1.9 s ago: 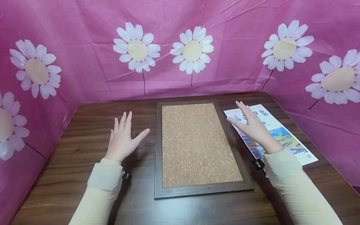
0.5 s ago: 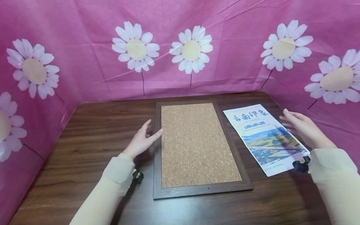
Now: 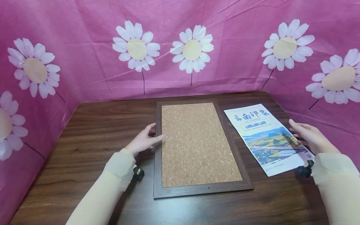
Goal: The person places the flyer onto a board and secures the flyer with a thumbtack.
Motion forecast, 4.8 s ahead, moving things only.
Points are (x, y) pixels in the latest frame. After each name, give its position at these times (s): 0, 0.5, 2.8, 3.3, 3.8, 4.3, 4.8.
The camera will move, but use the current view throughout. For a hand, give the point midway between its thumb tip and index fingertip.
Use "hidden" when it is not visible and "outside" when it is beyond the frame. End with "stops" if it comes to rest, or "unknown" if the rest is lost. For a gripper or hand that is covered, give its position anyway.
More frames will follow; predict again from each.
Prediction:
printed landscape flyer: (265, 136) (265, 136) hidden hidden (227, 123) (213, 129) (207, 135)

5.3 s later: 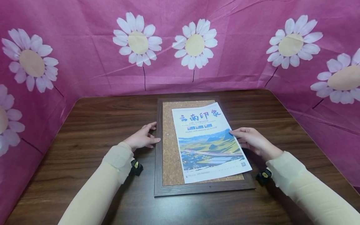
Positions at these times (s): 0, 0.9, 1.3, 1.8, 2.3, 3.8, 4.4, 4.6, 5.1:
printed landscape flyer: (206, 140) (200, 139) (198, 137) stops
left hand: (161, 131) (160, 131) (160, 131) (160, 131) (160, 131) (135, 138) stops
right hand: (234, 135) (230, 138) (226, 137) (228, 137) (228, 138) (239, 124) (235, 125) (233, 127) (233, 131)

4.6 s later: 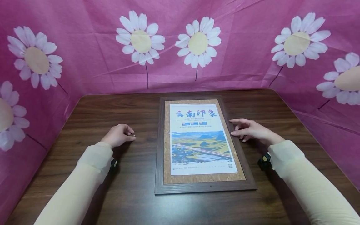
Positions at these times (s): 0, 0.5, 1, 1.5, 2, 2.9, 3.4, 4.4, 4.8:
small metal thumbtack: (134, 136) (136, 135) (137, 134) (138, 133) (139, 135) (153, 122) (171, 106) (195, 101) (195, 105)
left hand: (136, 137) (137, 138) (138, 137) (139, 136) (140, 136) (154, 123) (173, 107) (198, 101) (198, 104)

